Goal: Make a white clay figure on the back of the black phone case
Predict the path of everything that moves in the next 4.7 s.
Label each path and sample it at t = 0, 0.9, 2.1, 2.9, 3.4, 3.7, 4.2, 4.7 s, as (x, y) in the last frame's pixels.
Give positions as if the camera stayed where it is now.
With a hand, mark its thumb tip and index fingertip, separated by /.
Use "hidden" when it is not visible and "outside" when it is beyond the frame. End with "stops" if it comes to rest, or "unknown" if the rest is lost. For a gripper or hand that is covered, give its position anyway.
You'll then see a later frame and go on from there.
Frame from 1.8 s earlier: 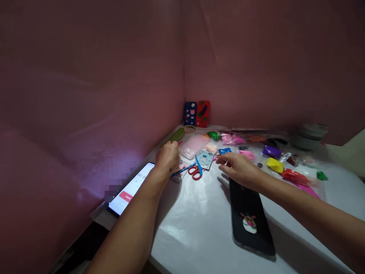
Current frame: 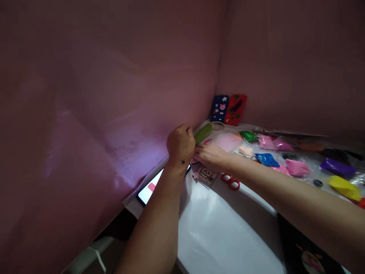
pink cartoon card: (207, 176) (208, 174) (295, 206) (347, 203) (334, 203) stops
left hand: (188, 129)/(191, 131) (195, 132)/(198, 136) (276, 187)/(270, 191) (315, 210)/(324, 212) (298, 208)/(300, 206) (297, 210)/(299, 208) (299, 211)/(299, 209) (298, 207)/(296, 209)
right hand: (195, 164)/(191, 157) (211, 177)/(201, 168) (300, 189)/(285, 170) (341, 196)/(333, 202) (334, 196)/(324, 199) (335, 197)/(327, 202) (335, 196)/(326, 202) (334, 196)/(329, 205)

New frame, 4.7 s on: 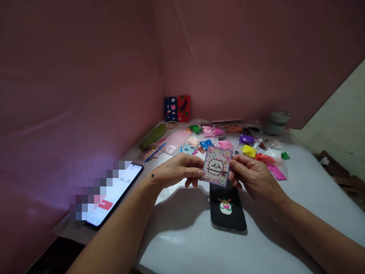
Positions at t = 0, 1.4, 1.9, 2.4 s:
pink cartoon card: (217, 166) (169, 151) stops
left hand: (207, 175)/(210, 176) (167, 158)/(165, 157) unknown
right hand: (228, 160)/(228, 167) (238, 155)/(234, 157) (237, 155)/(234, 158) (240, 153)/(236, 156)

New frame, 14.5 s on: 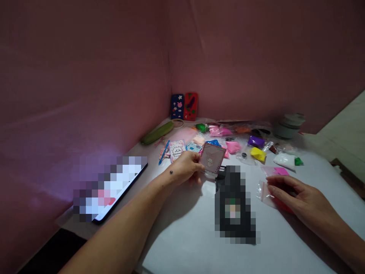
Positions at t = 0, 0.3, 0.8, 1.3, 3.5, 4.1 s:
grey translucent card: (212, 158) (212, 158) (212, 158) (198, 140) hidden hidden
left hand: (206, 171)/(208, 170) (205, 170)/(207, 170) (204, 170)/(206, 169) (201, 154)/(203, 155) (157, 147)/(153, 144) (163, 148)/(159, 144)

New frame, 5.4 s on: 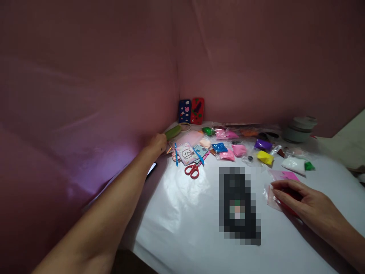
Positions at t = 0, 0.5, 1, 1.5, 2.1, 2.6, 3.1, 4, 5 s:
bag of red clay: (285, 201) (285, 201) (285, 201) (284, 200) (286, 198) (285, 198) (286, 198) (287, 193) (293, 190)
pink sculpting tool: hidden hidden (176, 133) (186, 141) (205, 159) (211, 169) stops
left hand: (169, 147)/(166, 143) (169, 142)/(166, 138) (170, 139)/(169, 142) (178, 148)/(173, 151) (195, 163)/(191, 168) (202, 179)/(200, 180) (203, 162)/(201, 169) (200, 157)/(201, 160) (205, 171)/(207, 170)

